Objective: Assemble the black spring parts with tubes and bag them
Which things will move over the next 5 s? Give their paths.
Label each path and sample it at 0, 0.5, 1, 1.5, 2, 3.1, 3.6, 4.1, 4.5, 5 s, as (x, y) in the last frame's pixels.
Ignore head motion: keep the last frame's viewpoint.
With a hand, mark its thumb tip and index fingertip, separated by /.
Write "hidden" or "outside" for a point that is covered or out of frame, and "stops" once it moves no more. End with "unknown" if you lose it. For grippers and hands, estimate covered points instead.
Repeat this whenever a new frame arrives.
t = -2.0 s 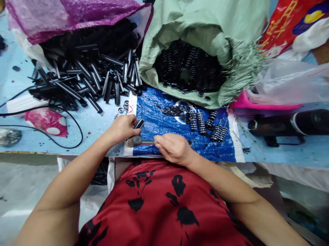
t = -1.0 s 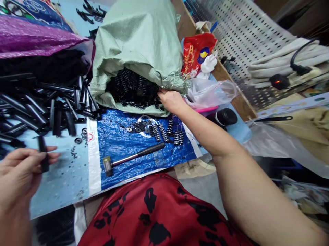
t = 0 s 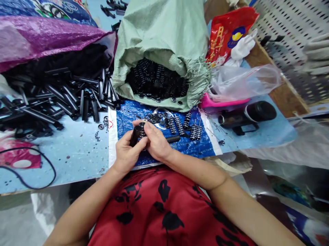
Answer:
small mallet with black grip: (154, 143) (154, 143) (154, 143) (144, 140) (148, 145) (152, 144) stops
black plastic tube: (135, 136) (134, 141) (132, 139) (119, 140) (91, 165) hidden hidden hidden hidden hidden
black plastic tube: hidden hidden hidden hidden hidden (74, 113) (98, 127) (121, 134) (125, 137) (131, 138)
black spring roller part: (141, 131) (138, 146) (135, 138) (121, 141) (93, 166) hidden hidden hidden hidden hidden
black spring roller part: hidden hidden hidden hidden hidden hidden (174, 84) (158, 125) (155, 123) (140, 133)
left hand: (147, 139)/(141, 136) (131, 134)/(137, 138) (134, 138)/(132, 135) (126, 143)/(119, 141) (101, 164)/(94, 159) (89, 120)/(85, 118) (105, 128)/(95, 126) (124, 136)/(120, 131) (130, 131)/(128, 131) (146, 139)/(139, 140)
right hand: (146, 124)/(135, 121) (136, 165)/(141, 131) (139, 159)/(140, 134) (147, 141)/(147, 137) (150, 148)/(149, 143) (176, 89)/(172, 88) (172, 83)/(174, 81) (158, 115)/(151, 116) (157, 109)/(144, 117) (140, 158)/(142, 118)

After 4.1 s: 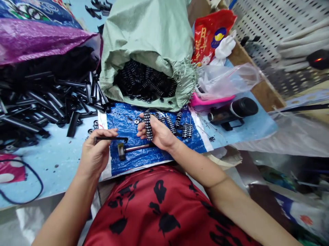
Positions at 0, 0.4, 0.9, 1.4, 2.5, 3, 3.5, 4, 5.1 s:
small mallet with black grip: (142, 147) (142, 147) (142, 147) (142, 147) (129, 158) (141, 150) stops
black plastic tube: (111, 139) (115, 141) (122, 142) (127, 144) (114, 144) hidden hidden hidden hidden
black plastic tube: (73, 124) (73, 124) (73, 124) (73, 124) (73, 124) (73, 124) (83, 129) (95, 135) (122, 143)
black spring roller part: (148, 126) (144, 125) (130, 136) (131, 147) (116, 145) hidden hidden hidden hidden
black spring roller part: hidden hidden hidden hidden hidden hidden hidden (150, 115) (127, 148)
left hand: (114, 140)/(109, 136) (120, 135)/(118, 135) (136, 141)/(131, 143) (127, 138)/(130, 135) (121, 146)/(111, 145) (77, 139)/(68, 138) unknown
right hand: (147, 117)/(141, 119) (145, 112)/(134, 120) (131, 162)/(131, 121) (131, 162)/(127, 136) (131, 162)/(128, 156) (134, 154)/(134, 146) (160, 93)/(159, 89) (157, 103)/(156, 106) (128, 163)/(124, 132)

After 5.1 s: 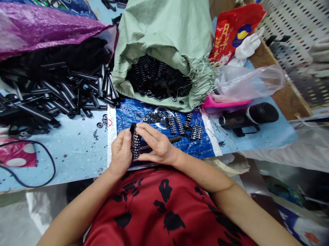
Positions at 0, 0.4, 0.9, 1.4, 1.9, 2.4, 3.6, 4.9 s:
small mallet with black grip: (150, 146) (150, 146) (149, 138) (136, 156) (148, 150) stops
black plastic tube: (132, 139) (134, 139) (118, 140) (119, 140) hidden hidden hidden hidden
black spring roller part: (136, 144) (136, 143) (120, 141) (121, 141) hidden hidden hidden hidden
black spring roller part: hidden hidden hidden hidden hidden hidden (137, 134) (136, 145)
left hand: (131, 131)/(136, 136) (137, 135)/(135, 133) (123, 143)/(118, 139) (126, 144)/(117, 141) (98, 142)/(94, 136) (103, 110)/(96, 114) (144, 139)/(139, 139) (135, 135)/(137, 136)
right hand: (136, 160)/(136, 128) (132, 158)/(135, 127) (151, 143)/(150, 140) (134, 159)/(135, 155) (142, 144)/(141, 135) (186, 90)/(184, 92) (138, 154)/(138, 116) (135, 164)/(137, 128)

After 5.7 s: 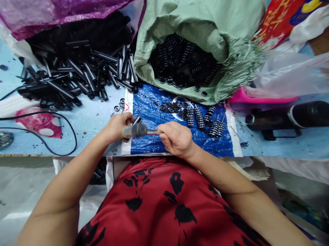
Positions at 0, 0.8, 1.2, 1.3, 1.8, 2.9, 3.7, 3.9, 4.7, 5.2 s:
small mallet with black grip: (157, 133) (160, 134) (160, 134) (160, 134) (160, 134) (160, 134) (161, 126) (157, 126) (158, 135) (158, 135)
black plastic tube: hidden (104, 89) (107, 93) (111, 101) (129, 119) (150, 127) (129, 124) (129, 125) hidden hidden
black spring roller part: hidden hidden hidden hidden (186, 101) (153, 132) (130, 126) (130, 126) hidden hidden
left hand: (140, 130)/(131, 126) (101, 84)/(98, 88) (112, 100)/(104, 95) (114, 104)/(106, 99) (137, 111)/(129, 107) (149, 118)/(152, 124) (135, 130)/(130, 125) (136, 130)/(129, 126) (111, 99)/(106, 98) (107, 106)/(97, 108)
right hand: (156, 136)/(152, 132) (171, 109)/(169, 108) (208, 76)/(204, 77) (207, 77)/(203, 77) (190, 81)/(176, 91) (152, 147)/(160, 114) (168, 133)/(164, 129) (162, 130)/(160, 126) (156, 136)/(157, 126) (203, 73)/(201, 70)

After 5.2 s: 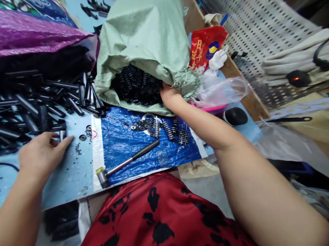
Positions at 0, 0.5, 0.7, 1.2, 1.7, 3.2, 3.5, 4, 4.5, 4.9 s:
small mallet with black grip: (129, 161) (129, 161) (129, 161) (129, 161) (129, 161) (134, 157) (139, 142) (127, 171) (136, 163) (136, 163)
black plastic tube: (62, 137) (58, 142) (67, 146) (98, 153) (116, 154) (100, 151) (103, 153) (101, 158) hidden hidden
black spring roller part: hidden (156, 120) (142, 139) (132, 147) (123, 156) (101, 152) (104, 155) (103, 159) hidden hidden
black spring roller part: (156, 128) (156, 128) (156, 128) (156, 128) (156, 128) (156, 128) (156, 128) (156, 128) (156, 128) (152, 135)
left hand: (71, 138)/(58, 142) (63, 147)/(58, 151) (71, 149)/(62, 152) (111, 150)/(103, 147) (120, 151)/(122, 157) (104, 154)/(101, 151) (108, 159)/(100, 156) (108, 158)/(96, 156) unknown
right hand: (163, 93)/(161, 91) (153, 110)/(148, 109) (140, 120)/(132, 132) (131, 131)/(121, 137) (125, 177)/(126, 141) (135, 162)/(137, 156) (143, 152)/(139, 145) (127, 174)/(127, 166) (146, 154)/(146, 139) (148, 148)/(150, 128)

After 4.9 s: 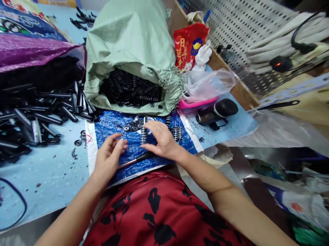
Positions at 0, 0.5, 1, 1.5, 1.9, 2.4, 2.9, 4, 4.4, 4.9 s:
black spring roller part: (144, 134) (102, 164) (114, 162) (109, 163) (86, 179) (70, 183) (82, 178) (82, 179) (92, 174) (101, 159)
small black ring washer: (127, 128) (127, 128) (120, 142) (116, 145) (86, 165) (75, 170) hidden hidden hidden hidden
small black ring washer: hidden hidden (85, 140) (85, 140) (85, 140) (76, 150) (86, 158) (88, 152) (94, 158) (101, 145)
left hand: (127, 141)/(126, 139) (103, 149)/(107, 147) (116, 151)/(121, 153) (113, 154)/(115, 154) (78, 168)/(81, 157) (65, 170)/(75, 166) (80, 164)/(87, 163) (81, 164)/(89, 166) (90, 162)/(96, 165) (84, 158)/(88, 153)
right hand: (141, 147)/(141, 128) (134, 130)/(131, 129) (118, 140)/(122, 140) (115, 146)/(120, 143) (83, 167)/(87, 157) (67, 149)/(72, 149) (79, 155)/(83, 154) (79, 152)/(91, 148) (89, 159)/(95, 154) (106, 169)/(92, 146)

